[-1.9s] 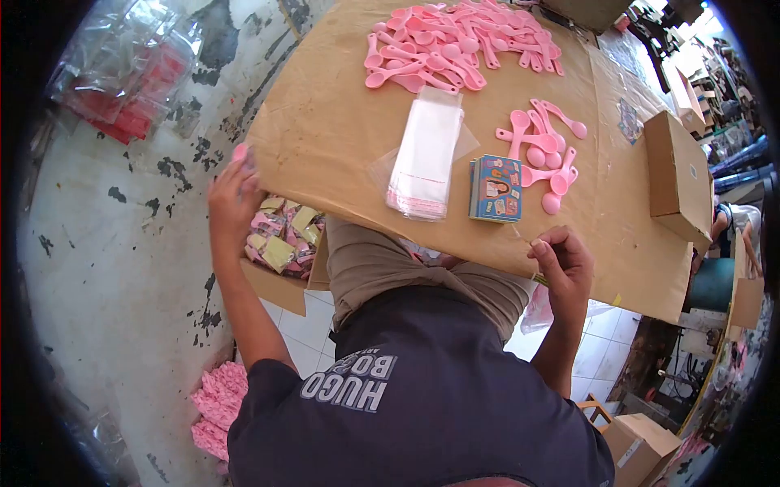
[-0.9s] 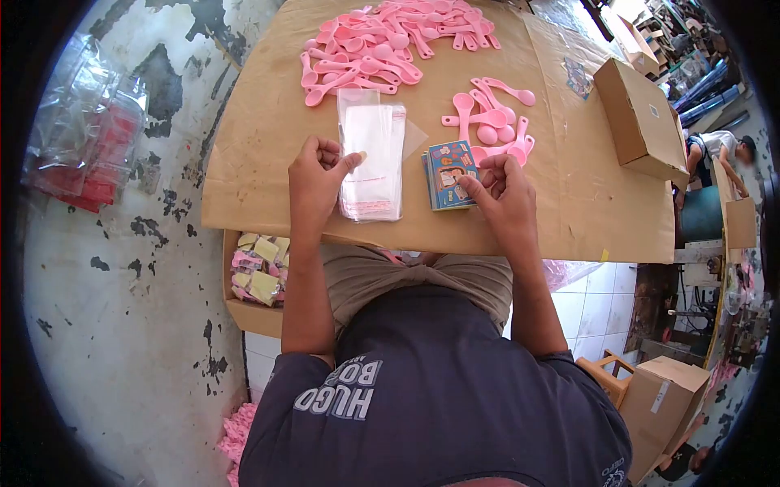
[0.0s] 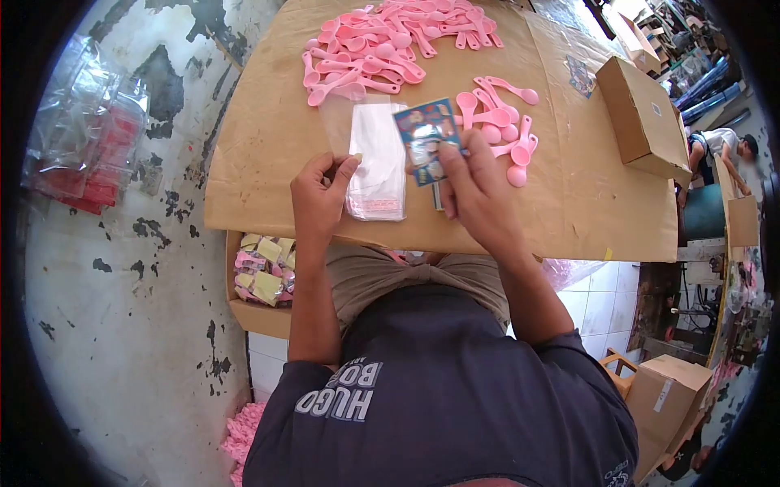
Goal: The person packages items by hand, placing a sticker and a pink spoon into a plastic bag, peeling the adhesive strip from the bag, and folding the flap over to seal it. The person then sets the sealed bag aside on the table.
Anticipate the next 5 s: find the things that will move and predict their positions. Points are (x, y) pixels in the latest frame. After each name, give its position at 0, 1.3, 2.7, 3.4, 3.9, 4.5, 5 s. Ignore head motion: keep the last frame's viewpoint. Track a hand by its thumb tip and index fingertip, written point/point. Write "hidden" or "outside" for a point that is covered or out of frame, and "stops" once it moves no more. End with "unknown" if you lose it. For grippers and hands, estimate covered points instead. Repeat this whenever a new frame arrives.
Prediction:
blue sticker sheet: (429, 140) (413, 174) (393, 173) (401, 206) (412, 235) (379, 250) (357, 225)
clear plastic bag: (345, 134) (346, 145) (388, 176) (392, 205) (404, 233) (407, 259) (370, 235)
left hand: (356, 157)/(351, 160) (362, 156)/(366, 141) (399, 188)/(391, 162) (406, 223)/(397, 197) (425, 247)/(395, 192) (375, 239)/(362, 181) (344, 192)/(356, 170)
right hand: (442, 149)/(447, 158) (434, 176)/(431, 175) (441, 188)/(434, 181) (437, 224)/(439, 220) (444, 241)/(439, 229) (407, 257)/(431, 257) (424, 266)/(432, 258)

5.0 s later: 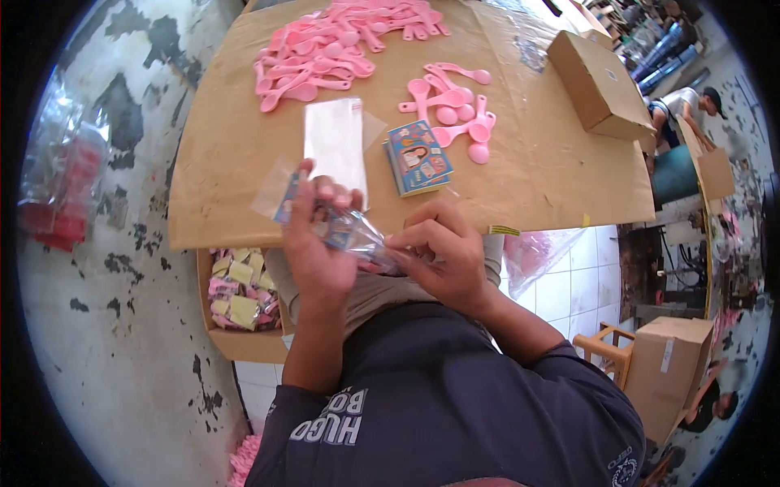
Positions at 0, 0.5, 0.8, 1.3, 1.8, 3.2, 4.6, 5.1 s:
blue sticker sheet: (317, 217) (300, 238) (295, 249) (280, 236) (258, 201) (360, 219) (382, 243) (381, 251)
clear plastic bag: (331, 224) (321, 247) (320, 260) (307, 242) (281, 201) (369, 236) (383, 233) (383, 240)
pink plastic spoon: (467, 72) (467, 72) (476, 74) (497, 78) (401, 211) (350, 201) (391, 224) (385, 229)
left hand: (299, 182)/(311, 160) (274, 213)/(286, 190) (277, 225)/(288, 203) (254, 213)/(264, 191) (214, 195)/(223, 164) (330, 173)/(374, 153) (384, 235)/(373, 180) (375, 240)/(364, 193)
right hand: (393, 250)/(400, 239) (494, 92)/(490, 78) (447, 69)/(435, 59) (495, 85)/(488, 65) (449, 205)/(455, 198) (389, 225)/(358, 210) (400, 183)/(397, 166) (446, 149)/(450, 139)

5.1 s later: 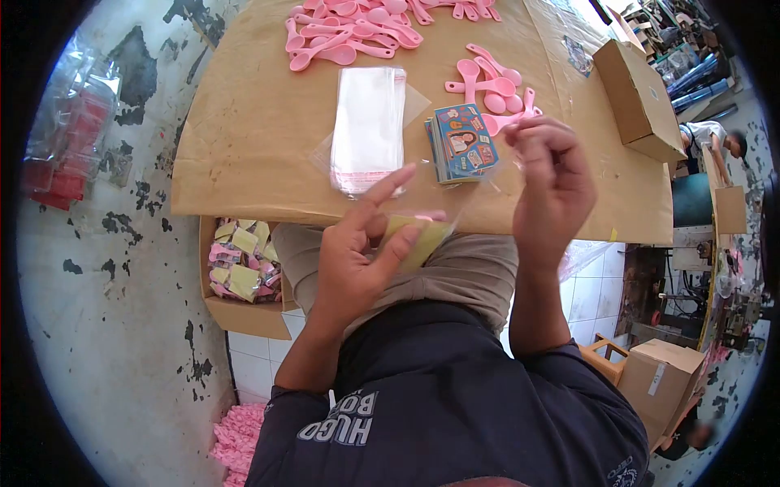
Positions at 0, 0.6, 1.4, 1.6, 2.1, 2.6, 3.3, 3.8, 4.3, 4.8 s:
blue sticker sheet: (414, 241) (399, 223) (410, 235) (406, 224) (260, 146) (252, 140) stops
clear plastic bag: (418, 229) (399, 223) (410, 235) (404, 224) (260, 141) (251, 137) stops
pink plastic spoon: (425, 218) (398, 196) (412, 235) (361, 201) (258, 134) (249, 130) stops
blue sticker sheet: (466, 141) (466, 141) (466, 141) (466, 141) (466, 141) (466, 139) (513, 112) (435, 186) (434, 211) (440, 175)
clear plastic bag: (368, 130) (368, 130) (368, 130) (368, 130) (368, 130) (369, 132) (287, 118) (319, 132) (392, 188) (436, 178)
left hand: (415, 230)/(408, 174) (390, 206)/(391, 181) (366, 218)/(373, 208) (386, 215)/(378, 195) (244, 172)/(238, 137) (351, 138)/(328, 137) (303, 123)/(303, 118) (340, 149)/(338, 127) (394, 169)/(396, 143) (441, 194)/(432, 159)
right hand: (513, 141)/(520, 132) (434, 200)/(430, 179) (458, 204)/(447, 209) (425, 209)/(433, 190) (462, 181)/(473, 162) (468, 146)/(488, 138) (519, 123)/(514, 124) (446, 202)/(446, 191) (440, 225)/(443, 217) (476, 192)/(480, 178)

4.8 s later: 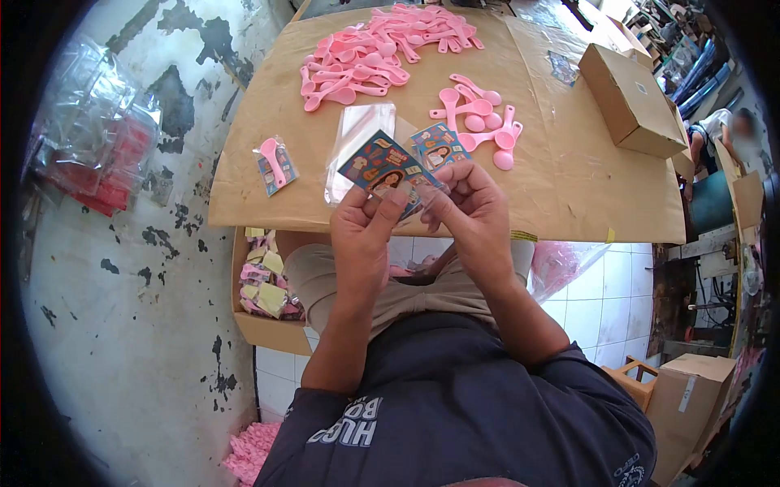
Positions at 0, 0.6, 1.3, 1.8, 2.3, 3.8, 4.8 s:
blue sticker sheet: (391, 174) (380, 196) (333, 184) (303, 190) (283, 191) (351, 179) (395, 198)
clear plastic bag: (380, 173) (378, 197) (349, 191) (319, 188) (302, 189) (358, 187) (395, 175)
pink plastic spoon: (506, 130) (506, 130) (506, 130) (506, 130) (523, 133) (347, 177) (408, 171)
left hand: (397, 190)/(393, 166) (357, 168)/(351, 126) (338, 168)/(348, 138) (286, 169)/(300, 147) (264, 176)/(278, 155) (339, 161)/(365, 143) (351, 172)/(378, 143)
right hand: (428, 188)/(434, 178) (404, 203)/(408, 198) (393, 203)/(401, 179) (524, 121)/(509, 107) (537, 131)/(542, 123) (392, 201)/(404, 167) (406, 201)/(419, 140)

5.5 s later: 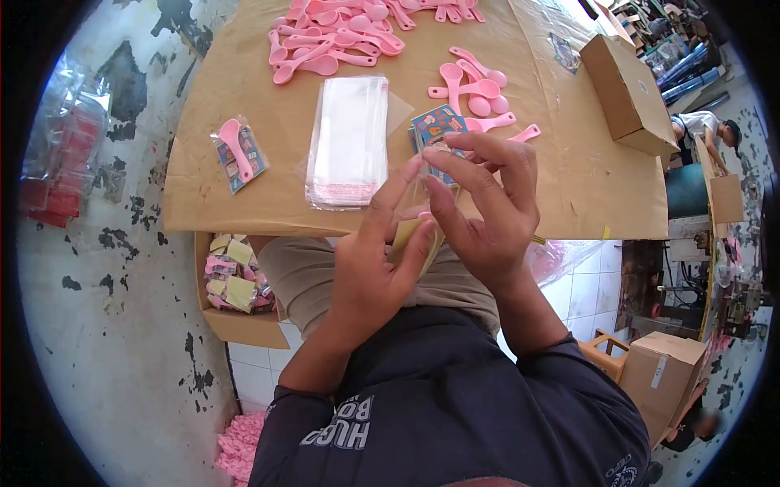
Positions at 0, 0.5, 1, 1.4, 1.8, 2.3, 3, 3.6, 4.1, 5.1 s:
blue sticker sheet: (414, 243) (419, 245) (424, 250) (427, 249) (399, 255) (389, 235) (423, 225) (426, 228) (422, 223) (234, 168)
clear plastic bag: (417, 223) (419, 228) (430, 224) (430, 226) (402, 242) (392, 228) (424, 222) (425, 233) (421, 222) (228, 169)
pink plastic spoon: (425, 217) (428, 225) (435, 220) (439, 224) (402, 226) (411, 211) (423, 191) (418, 208) (421, 219) (224, 168)
left hand: (427, 222)/(406, 159) (425, 237)/(412, 170) (437, 222)/(420, 157) (439, 230)/(425, 164) (413, 225)/(404, 176) (401, 200)/(397, 182) (403, 191)/(402, 170) (395, 226)/(395, 221) (406, 231)/(410, 201) (326, 150)/(308, 148)
right hand: (440, 177)/(438, 151) (444, 168)/(446, 155) (469, 171)/(469, 149) (454, 171)/(454, 154) (596, 164)/(606, 150) (634, 144)/(634, 130) (454, 187)/(446, 179) (457, 197)/(448, 202) (441, 221)/(453, 179) (454, 148)/(477, 134)

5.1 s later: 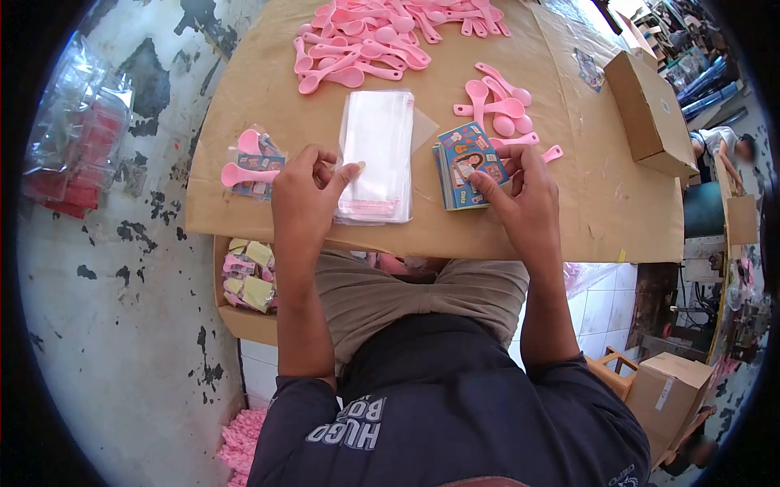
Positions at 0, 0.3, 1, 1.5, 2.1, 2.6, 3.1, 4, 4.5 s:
blue sticker sheet: (473, 159) (489, 149) (377, 189) (398, 176) (408, 191) (386, 207) (382, 200) (374, 190) (288, 196)
clear plastic bag: (375, 156) (372, 154) (353, 144) (268, 158) (333, 167) (373, 191) (369, 189) (398, 198) (322, 214)
left hand: (351, 165)/(334, 162) (344, 151)/(337, 157) (337, 158)/(335, 163) (281, 169)/(277, 155) (338, 169)/(339, 147) (361, 198)/(361, 173) (383, 196)/(359, 139) (394, 180)/(403, 127) (262, 174)/(281, 137)
right hand: (478, 171)/(501, 156) (500, 158)/(510, 165) (403, 194)/(407, 197) (423, 186)/(429, 192) (432, 199)/(431, 192) (425, 219)/(428, 209) (424, 215)/(418, 208) (424, 209)/(446, 197) (520, 180)/(521, 163)

